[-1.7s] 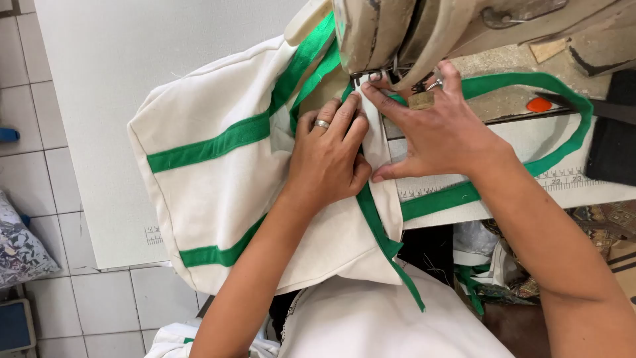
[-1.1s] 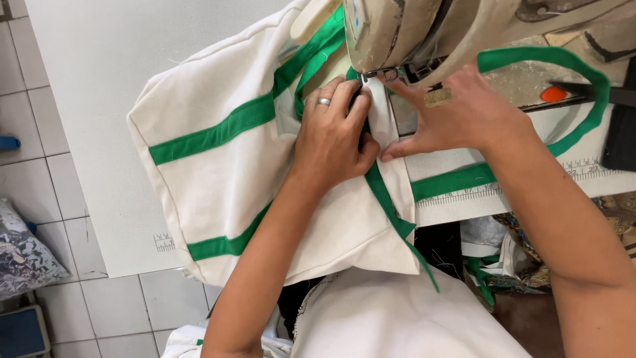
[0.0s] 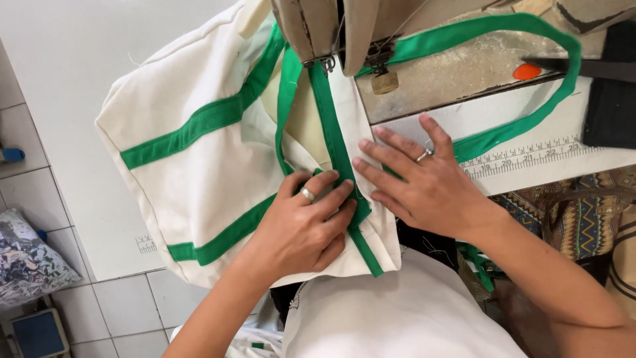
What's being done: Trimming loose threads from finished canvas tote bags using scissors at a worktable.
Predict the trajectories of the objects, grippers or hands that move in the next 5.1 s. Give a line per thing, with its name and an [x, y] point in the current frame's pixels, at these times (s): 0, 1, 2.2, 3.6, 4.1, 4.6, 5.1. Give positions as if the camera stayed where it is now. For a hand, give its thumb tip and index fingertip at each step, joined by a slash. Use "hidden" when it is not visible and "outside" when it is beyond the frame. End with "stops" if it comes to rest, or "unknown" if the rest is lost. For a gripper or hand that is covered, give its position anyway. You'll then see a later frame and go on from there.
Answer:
white canvas tote bag with green straps: [248, 149] [248, 163] [240, 169] [242, 166] [236, 161] stops
left hand: [349, 228]/[352, 202] [309, 229]/[317, 232] [387, 228]/[359, 230] [377, 236]/[371, 240] [358, 214]/[358, 191] [344, 204]/[352, 185] [342, 144]/[355, 142]
right hand: [371, 189]/[357, 163] [383, 204]/[381, 210] [396, 216]/[387, 212] [384, 223]/[366, 217] [372, 227]/[362, 228] [371, 231]/[373, 238] [379, 228]/[381, 246]

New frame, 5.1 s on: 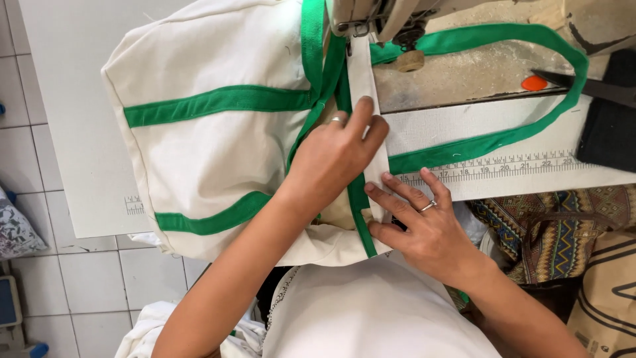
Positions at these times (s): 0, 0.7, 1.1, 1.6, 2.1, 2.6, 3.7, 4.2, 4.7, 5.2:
white canvas tote bag with green straps: [248, 129] [252, 127] [245, 125] [240, 116] [233, 98] [235, 98] [222, 68] [230, 70] stops
left hand: [354, 127]/[368, 125] [362, 118]/[360, 135] [367, 147]/[358, 126] [365, 141]/[357, 107] [365, 119]/[349, 90] [345, 129]/[356, 105] [353, 141]/[339, 133] [340, 148]/[350, 116] [337, 151]/[348, 130] [339, 147]/[355, 115]
right hand: [380, 215]/[380, 232] [380, 217]/[382, 231] [375, 219]/[377, 231] [372, 212]/[374, 224] [383, 193]/[373, 207] [381, 191]/[373, 204] [374, 156]/[359, 162] [381, 152]/[346, 152] [384, 160]/[356, 165] [374, 162]/[355, 165]

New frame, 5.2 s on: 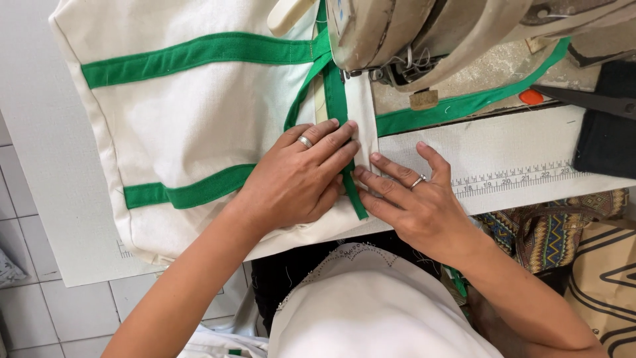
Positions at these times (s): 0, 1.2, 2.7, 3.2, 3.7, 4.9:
white canvas tote bag with green straps: [219, 109] [203, 62] [206, 47] [196, 37] [200, 12] [182, 85]
left hand: [342, 178]/[357, 144] [334, 114]/[347, 91] [335, 174]/[337, 136] [329, 149]/[333, 113] [336, 126]/[322, 87] [344, 310]/[351, 297]
right hand: [378, 190]/[359, 193] [380, 135]/[359, 139] [381, 147]/[368, 145] [437, 64]/[392, 75] [371, 104]/[356, 90] [377, 130]/[352, 119]

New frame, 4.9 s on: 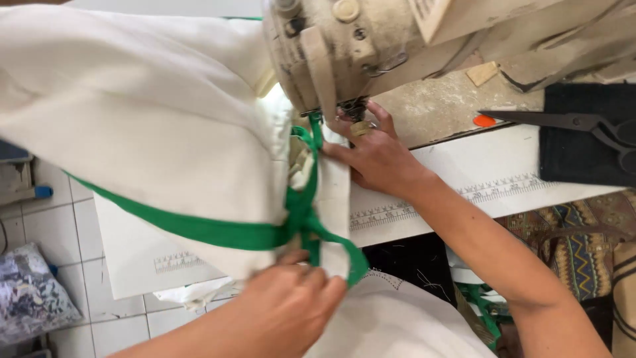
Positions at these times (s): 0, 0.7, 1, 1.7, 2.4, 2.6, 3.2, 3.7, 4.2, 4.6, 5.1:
white canvas tote bag with green straps: [199, 134] [208, 110] [215, 124] [222, 135] [231, 133] [233, 125] [231, 153] [227, 140] [229, 143] [226, 148] [226, 152]
left hand: [319, 302]/[326, 292] [273, 149]/[251, 107] [302, 164]/[310, 151] [324, 203]/[323, 203] [311, 169]/[293, 159] [313, 170]/[283, 145] [318, 210]/[314, 210] [333, 197]/[299, 186] [312, 196]/[310, 193] [312, 191]/[307, 193] [321, 194]/[312, 190]
right hand: [351, 159]/[327, 151] [316, 215]/[304, 192] [354, 156]/[350, 147] [346, 156]/[330, 154] [336, 209]/[332, 203] [330, 212]/[328, 203] [324, 151]/[310, 150] [323, 158]/[305, 165] [319, 159]/[314, 156] stops

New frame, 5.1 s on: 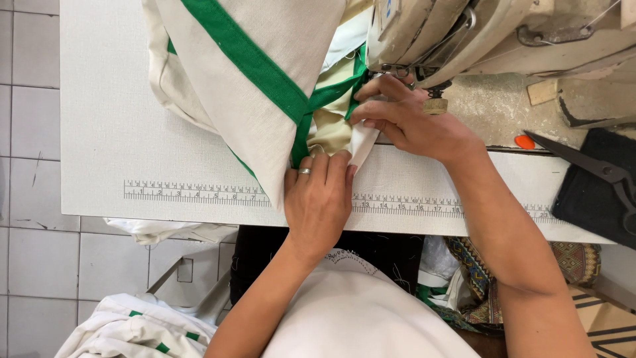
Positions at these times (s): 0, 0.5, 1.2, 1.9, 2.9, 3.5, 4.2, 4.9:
white canvas tote bag with green straps: [258, 80] [265, 76] [268, 69] [262, 75] [259, 84] [264, 86] [277, 91] [247, 48]
left hand: [353, 164]/[344, 156] [364, 152]/[346, 133] [371, 132]/[360, 117] [361, 141]/[356, 143] [335, 148]/[341, 136] [332, 153]/[338, 154] [343, 220]/[341, 227] [353, 135]/[365, 119]
right hand: [358, 123]/[350, 119] [366, 110]/[358, 102] [382, 102]/[368, 107] [380, 114]/[372, 117] [354, 123]/[362, 114] [361, 127]/[364, 118] [369, 167]/[352, 141] [366, 194]/[355, 166]

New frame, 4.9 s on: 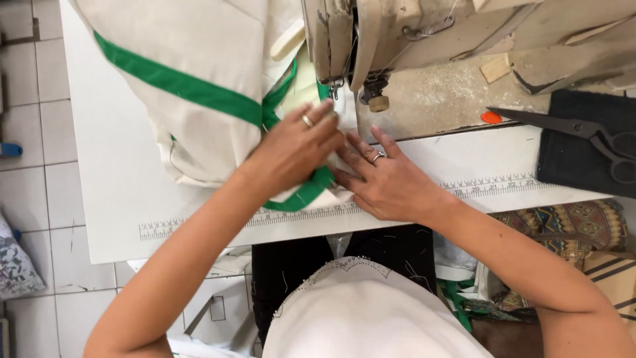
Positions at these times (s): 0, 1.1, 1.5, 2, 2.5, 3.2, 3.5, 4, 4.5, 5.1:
white canvas tote bag with green straps: [214, 89] [209, 83] [212, 76] [197, 56] [194, 115] [189, 106] [187, 102] [189, 113] stops
left hand: [324, 142]/[332, 126] [334, 134]/[337, 120] [324, 117]/[324, 110] [308, 89]/[275, 91] [360, 219]/[362, 214] [334, 157]/[330, 128] [335, 162]/[330, 135] [336, 161]/[327, 141] [331, 166]/[335, 152] [323, 171]/[327, 159]
right hand: [345, 192]/[330, 169] [353, 171]/[330, 155] [348, 156]/[324, 139] [349, 147]/[329, 119] [345, 172]/[334, 158] [337, 171]/[335, 165] [340, 170]/[333, 164] [350, 168]/[333, 162] [353, 170]/[335, 164] [350, 172]/[330, 167]

